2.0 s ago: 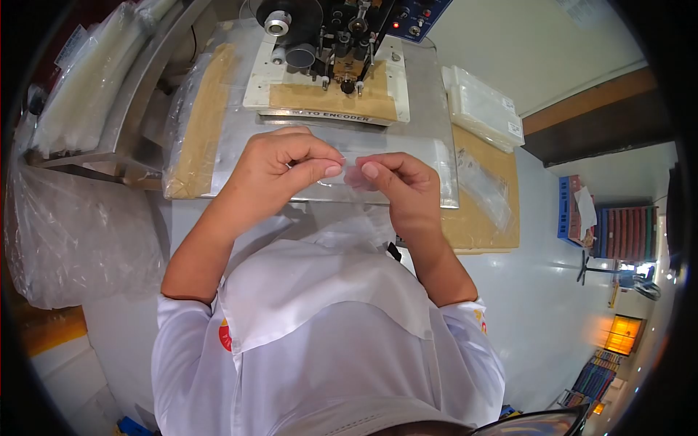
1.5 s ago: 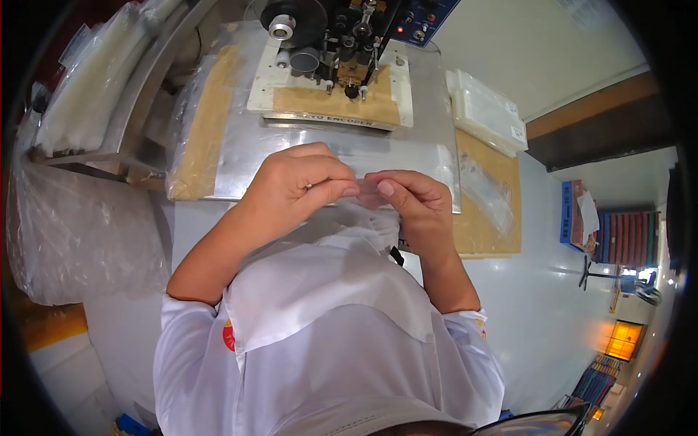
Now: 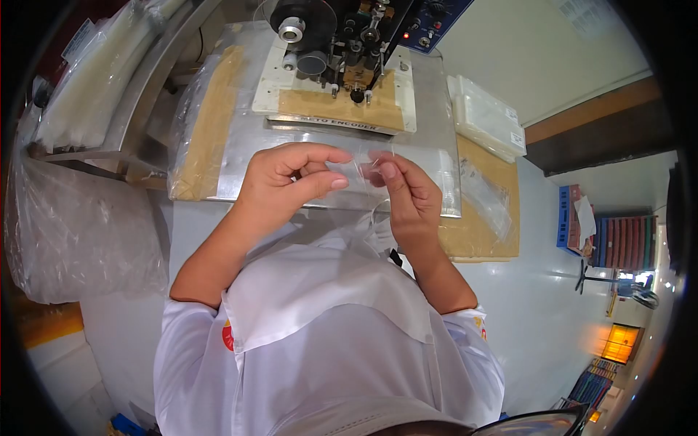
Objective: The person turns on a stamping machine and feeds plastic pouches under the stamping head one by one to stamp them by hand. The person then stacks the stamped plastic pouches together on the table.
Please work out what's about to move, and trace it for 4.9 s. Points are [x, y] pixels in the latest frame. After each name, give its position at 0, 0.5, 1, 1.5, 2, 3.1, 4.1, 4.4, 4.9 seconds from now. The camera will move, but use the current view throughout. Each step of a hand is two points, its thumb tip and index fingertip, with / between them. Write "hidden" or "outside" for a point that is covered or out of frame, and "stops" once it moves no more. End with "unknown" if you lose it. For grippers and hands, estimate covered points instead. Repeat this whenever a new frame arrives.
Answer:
clear plastic pouch: [362, 183] [345, 158] [362, 144] [368, 115] [406, 113] [486, 198] stops
clear plastic pouch: hidden hidden hidden hidden hidden hidden [351, 172] [348, 232] [303, 234]
left hand: [338, 183]/[343, 161] [309, 142]/[312, 118] [322, 153]/[327, 128] [339, 129]/[343, 107] [336, 136]/[342, 110] [264, 148]/[291, 138] [289, 156]/[300, 144] [269, 241]/[246, 199] [265, 200]/[245, 194]
right hand: [382, 169]/[371, 160] [367, 202]/[368, 177] [418, 154]/[390, 131] [425, 131]/[399, 109] [446, 128]/[421, 107] [382, 165]/[377, 130] [391, 197]/[407, 162] [397, 210]/[395, 178] [351, 229]/[355, 221]

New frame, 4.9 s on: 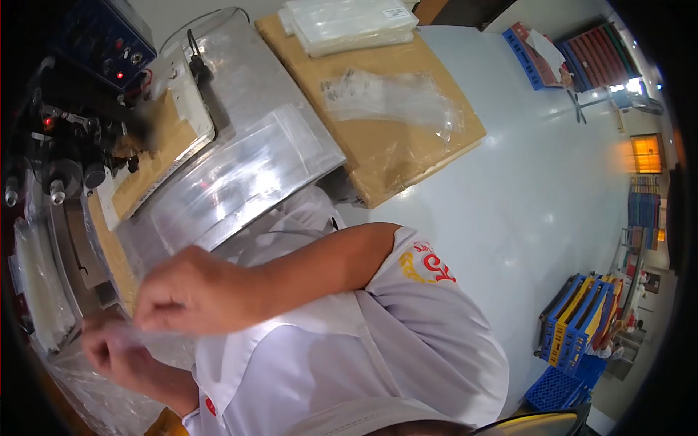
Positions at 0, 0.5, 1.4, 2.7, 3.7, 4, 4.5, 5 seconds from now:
clear plastic pouch: [142, 340] [138, 324] [121, 303] [129, 332] [137, 303] [128, 311] [142, 348] [132, 325]
left hand: [115, 331]/[113, 328] [115, 326]/[115, 323] [108, 287]/[109, 281] [117, 305]/[115, 305] [136, 301]/[129, 300] [134, 312]/[126, 319] [143, 337]/[138, 337] [114, 308]/[123, 309]
right hand: [151, 324]/[150, 316] [153, 322]/[153, 315] [137, 264]/[134, 266] [133, 306]/[136, 301] [149, 278]/[135, 234] [156, 307]/[126, 229] [138, 327]/[144, 321] [145, 298]/[146, 290]

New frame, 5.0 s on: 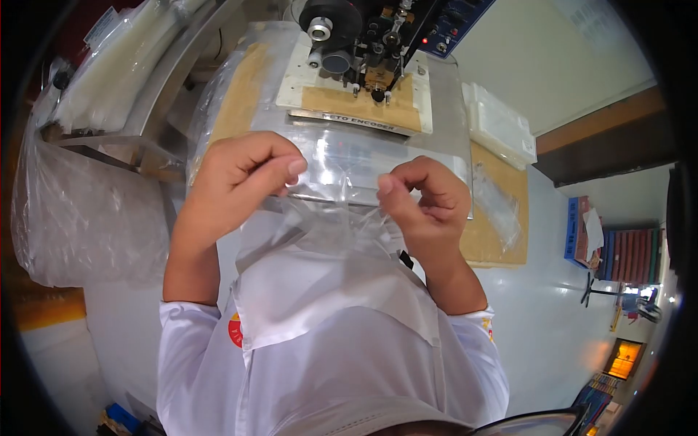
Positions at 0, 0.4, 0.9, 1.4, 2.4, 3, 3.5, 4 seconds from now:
clear plastic pouch: [340, 196] [304, 203] [389, 123] [384, 118] [495, 157] [495, 201] stops
clear plastic pouch: hidden hidden hidden hidden hidden [389, 178] [402, 207] [390, 207]
left hand: [299, 164]/[297, 173] [263, 168]/[288, 148] [366, 131]/[366, 107] [358, 134]/[360, 116] [329, 165]/[338, 140] [329, 172]/[345, 163] [367, 209]/[387, 190] [381, 191]/[355, 191]
right hand: [375, 190]/[381, 185] [344, 219]/[338, 205] [413, 127]/[415, 114] [404, 115]/[400, 97] [515, 159]/[503, 131] [482, 198]/[494, 189] [410, 222]/[418, 193] [413, 237]/[417, 221]

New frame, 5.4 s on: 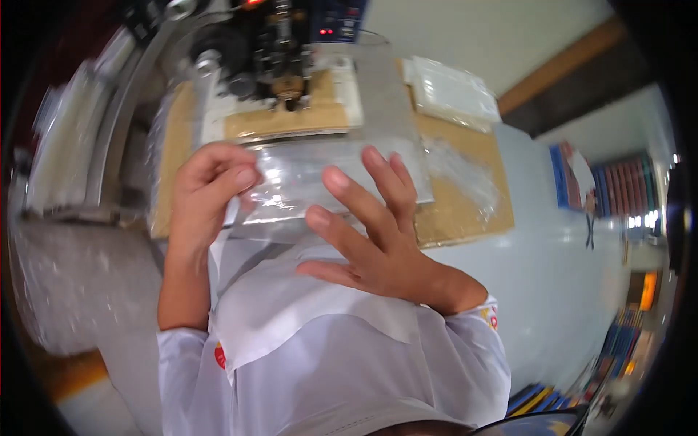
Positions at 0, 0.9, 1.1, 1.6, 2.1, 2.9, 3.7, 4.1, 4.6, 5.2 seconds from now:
clear plastic pouch: [278, 191] [313, 139] [306, 125] [305, 119] [353, 113] [467, 182] stops
clear plastic pouch: hidden hidden hidden hidden hidden [333, 184] [402, 227] [337, 216] [241, 196] [229, 218]
left hand: [248, 174]/[248, 159] [277, 158]/[279, 140] [279, 148]/[279, 129] [277, 142]/[278, 122] [278, 168]/[281, 134] [257, 193]/[267, 181] [274, 230]/[275, 191] [269, 187]/[258, 189] [216, 186]/[213, 178] [231, 198]/[225, 193]
right hand: [309, 242]/[306, 194] [346, 141]/[325, 118] [337, 131]/[319, 110] [340, 121]/[315, 101] [373, 115]/[354, 95] [459, 178]/[477, 166] [365, 188]/[356, 177] [318, 225]/[316, 219] [292, 166]/[274, 166] [255, 194]/[252, 191]

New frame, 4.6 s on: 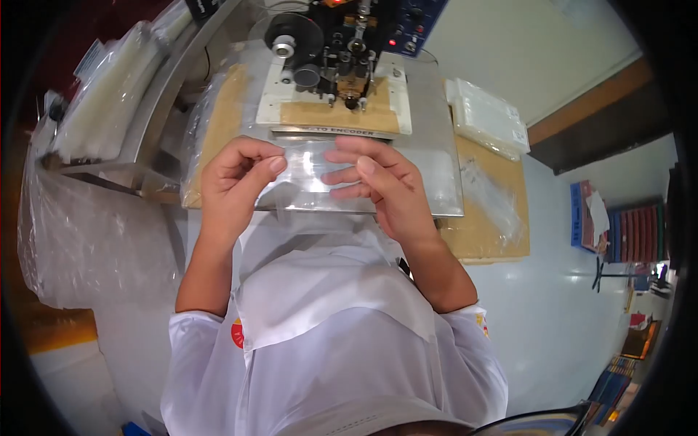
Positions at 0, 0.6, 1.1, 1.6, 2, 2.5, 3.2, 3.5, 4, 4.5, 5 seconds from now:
clear plastic pouch: [309, 174] [291, 194] [295, 210] [303, 231] [357, 125] [358, 118] [490, 153] [488, 197] stops
clear plastic pouch: hidden hidden hidden hidden hidden hidden hidden hidden [410, 190] [402, 206] [380, 191]
left hand: [277, 163]/[275, 155] [289, 178]/[284, 171] [281, 206]/[266, 191] [288, 235]/[272, 206] [323, 132]/[333, 122] [335, 139]/[339, 119] [325, 192]/[338, 160] [319, 189]/[332, 167] [332, 193]/[347, 179] [343, 238]/[331, 221] [292, 181]/[273, 192]
right hand: [358, 158]/[339, 155] [319, 176]/[314, 174] [324, 201]/[312, 188] [339, 242]/[320, 224] [401, 161]/[382, 138] [400, 129]/[377, 108] [504, 144]/[496, 125] [469, 205]/[473, 195] [408, 220]/[430, 168] [366, 228]/[363, 208] [373, 218]/[373, 212]

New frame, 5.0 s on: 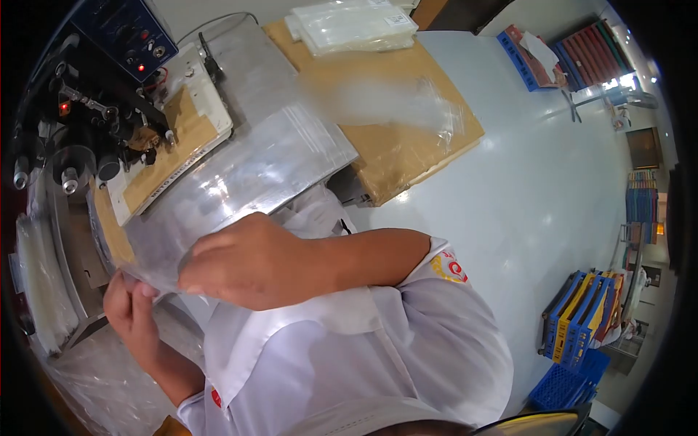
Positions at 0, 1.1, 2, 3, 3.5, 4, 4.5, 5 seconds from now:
clear plastic pouch: [158, 283] [163, 242] [160, 167] [401, 104] [395, 111] [395, 111] [395, 111] hidden
clear plastic pouch: hidden hidden hidden hidden [202, 226] [166, 328] [140, 328] [171, 217]
left hand: [147, 280]/[147, 294] [141, 246]/[141, 233] [166, 197]/[155, 182] [187, 247]/[179, 223] [173, 257]/[173, 244] [158, 335]/[154, 333] [97, 341]/[89, 311] [138, 220]/[141, 205]
right hand: [200, 283]/[194, 278] [216, 270]/[155, 239] [219, 133]/[188, 122] [376, 113]/[371, 95] [213, 257]/[173, 204] [166, 322]/[158, 320] [183, 317]/[169, 309] [191, 244]/[136, 203]

